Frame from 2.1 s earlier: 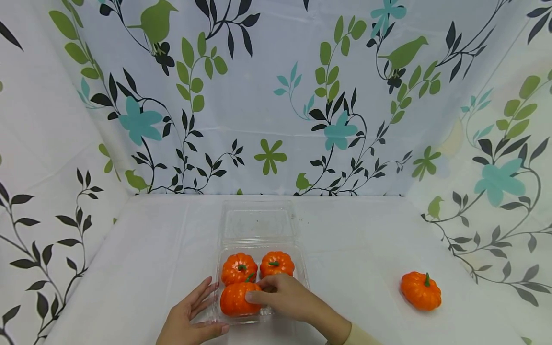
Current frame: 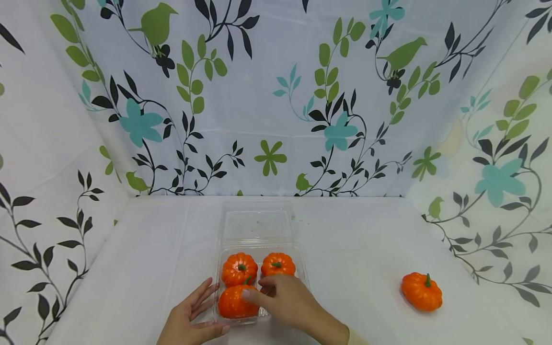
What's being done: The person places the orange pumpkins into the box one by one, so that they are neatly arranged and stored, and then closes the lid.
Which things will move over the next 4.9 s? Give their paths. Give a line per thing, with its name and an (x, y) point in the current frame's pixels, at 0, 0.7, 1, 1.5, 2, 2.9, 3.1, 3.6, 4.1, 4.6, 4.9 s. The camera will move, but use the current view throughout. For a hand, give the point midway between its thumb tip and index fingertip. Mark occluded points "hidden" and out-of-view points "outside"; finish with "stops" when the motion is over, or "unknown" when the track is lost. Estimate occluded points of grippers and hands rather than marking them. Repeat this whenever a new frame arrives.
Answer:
right hand: (247, 290) (278, 271) (308, 262) (361, 258) (398, 258) (424, 283) (422, 287) (417, 288) stops

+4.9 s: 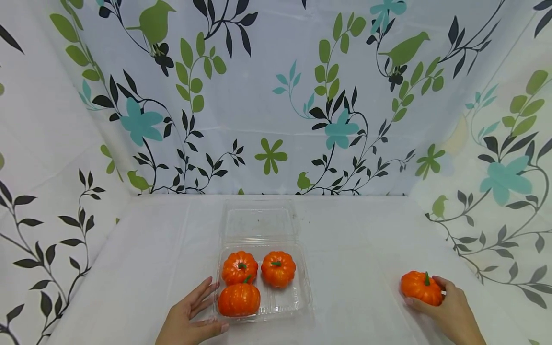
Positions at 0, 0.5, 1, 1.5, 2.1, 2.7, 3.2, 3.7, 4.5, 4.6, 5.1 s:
small orange pumpkin: (421, 289) (414, 289) (397, 288) (374, 289) (342, 292) (312, 290) (294, 287) (292, 281) (286, 287) (285, 288) (280, 295)
right hand: (416, 287) (407, 286) (393, 284) (371, 285) (341, 286) (313, 281) (294, 275) (294, 271) (288, 279) (286, 281) (280, 287)

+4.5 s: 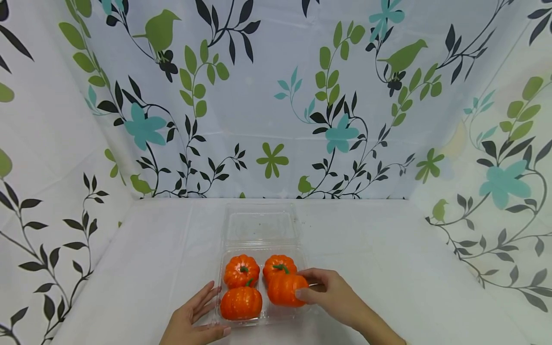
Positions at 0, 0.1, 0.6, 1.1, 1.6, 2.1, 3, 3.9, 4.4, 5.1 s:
small orange pumpkin: (288, 289) (287, 290) (282, 297) stops
right hand: (289, 282) (288, 283) (282, 290) (280, 289) (281, 289) (283, 286) (286, 288) (284, 292) (286, 294) (290, 277)

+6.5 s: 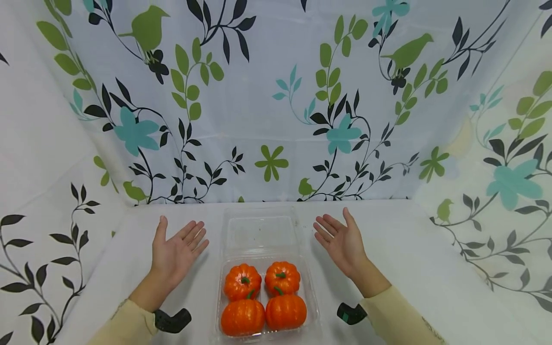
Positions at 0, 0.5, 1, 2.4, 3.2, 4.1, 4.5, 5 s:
clear plastic clamshell box: (264, 278) (264, 278) (264, 278) (266, 275) (266, 289) (263, 296) stops
left hand: (177, 217) (188, 222) unknown
right hand: (329, 212) (320, 217) (312, 217) (327, 205) (320, 244) (316, 281) (315, 291) (315, 296)

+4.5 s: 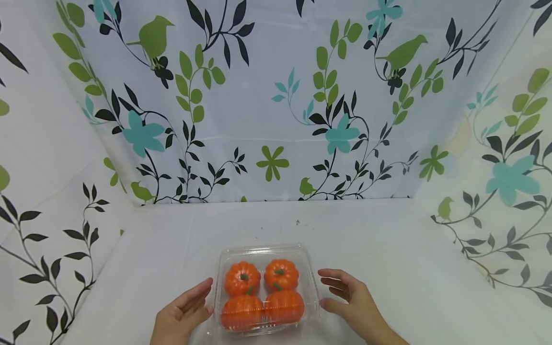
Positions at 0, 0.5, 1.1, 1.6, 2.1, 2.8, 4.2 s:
left hand: (210, 291) (209, 297) (211, 305) (211, 312) stops
right hand: (314, 285) (314, 290) (313, 303) (312, 308) (311, 314) stops

